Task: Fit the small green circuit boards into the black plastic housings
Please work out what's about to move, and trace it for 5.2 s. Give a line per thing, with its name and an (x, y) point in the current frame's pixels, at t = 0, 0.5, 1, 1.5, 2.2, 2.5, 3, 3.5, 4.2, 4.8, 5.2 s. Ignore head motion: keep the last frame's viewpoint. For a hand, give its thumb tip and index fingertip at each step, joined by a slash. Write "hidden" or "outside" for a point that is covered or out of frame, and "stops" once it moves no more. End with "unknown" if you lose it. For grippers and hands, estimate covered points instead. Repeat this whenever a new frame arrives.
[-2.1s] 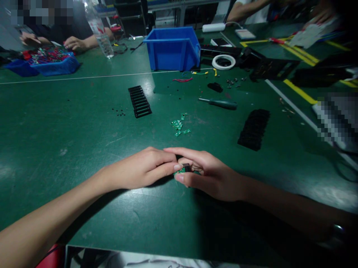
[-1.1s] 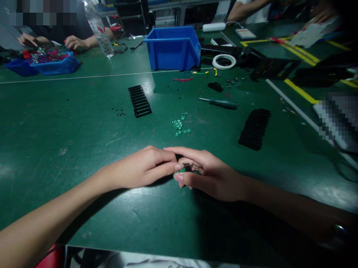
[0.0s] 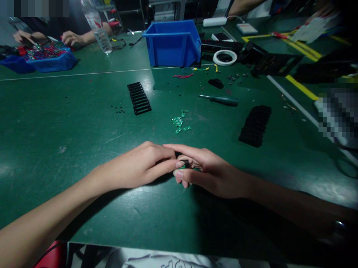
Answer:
black plastic housing with green circuit board: (184, 165) (183, 164) (181, 163) (184, 161) (186, 159) (186, 160) (186, 161) (187, 159) (187, 157) stops
left hand: (181, 167)/(178, 175) (183, 165)/(172, 175) (176, 156)/(175, 170) (174, 176)/(185, 159) (175, 171)/(184, 157) (175, 169)/(185, 158) (176, 169)/(184, 158) (176, 169)/(185, 158) (178, 169)/(184, 158) (176, 166)/(182, 160) (177, 165)/(182, 159)
right hand: (176, 174)/(164, 148) (177, 175)/(163, 147) (177, 172)/(163, 144) (177, 169)/(164, 157) (177, 168)/(174, 169) (177, 168)/(174, 167) (177, 173)/(174, 168) (178, 170)/(173, 167) (178, 169)/(175, 170) (180, 171)/(173, 169) (180, 167)/(171, 164)

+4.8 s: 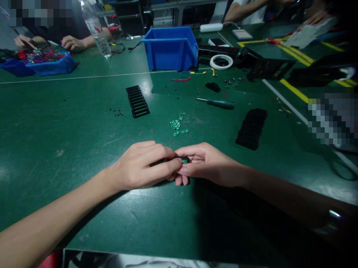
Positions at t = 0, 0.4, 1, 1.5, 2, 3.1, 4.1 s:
black plastic housing with green circuit board: (185, 161) (184, 159) (184, 157) (184, 156) (177, 163) (176, 162) (180, 166)
left hand: (174, 170)/(180, 163) (175, 168)/(179, 162) (173, 165)/(178, 159) (175, 175)/(182, 157) (189, 181)/(185, 151) (190, 171)/(192, 156) (181, 169)/(186, 169)
right hand: (177, 175)/(170, 172) (177, 171)/(169, 168) (175, 167)/(171, 168) (175, 166)/(169, 166) (174, 172)/(160, 162) (175, 172)/(159, 163) (175, 177)/(171, 181)

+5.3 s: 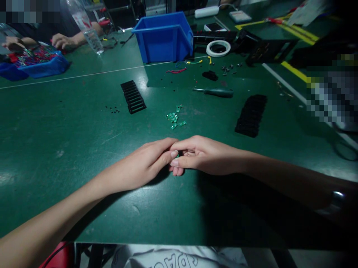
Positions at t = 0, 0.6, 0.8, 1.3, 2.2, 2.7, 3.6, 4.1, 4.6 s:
left hand: (181, 155)/(184, 159) (179, 156)/(188, 157) (175, 154)/(188, 153) (177, 155)/(187, 153) (176, 155)/(185, 153) (176, 154)/(184, 153) (176, 152)/(184, 148) (176, 152)/(182, 150) (175, 149)/(185, 145)
right hand: (173, 165)/(171, 168) (171, 166)/(168, 169) (172, 166)/(164, 166) (170, 164)/(165, 165) (172, 162)/(165, 163) (171, 161)/(165, 162) (173, 159)/(168, 162) (171, 160)/(167, 163) (172, 158)/(163, 160)

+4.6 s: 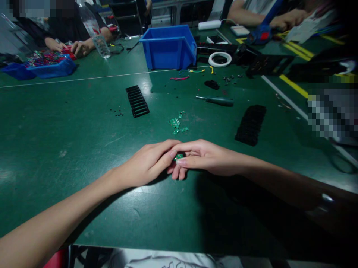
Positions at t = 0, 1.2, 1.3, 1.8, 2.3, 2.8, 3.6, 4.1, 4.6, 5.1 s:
left hand: (178, 154)/(187, 150) (179, 155)/(188, 147) (179, 155)/(188, 147) (178, 164)/(188, 148) (179, 165)/(187, 151) (179, 166)/(188, 151) (180, 167)/(187, 158) stops
right hand: (174, 164)/(166, 165) (176, 163)/(170, 165) (176, 163)/(169, 164) (177, 165)/(161, 157) (178, 167)/(161, 157) (178, 167)/(162, 158) (177, 167)/(160, 158) stops

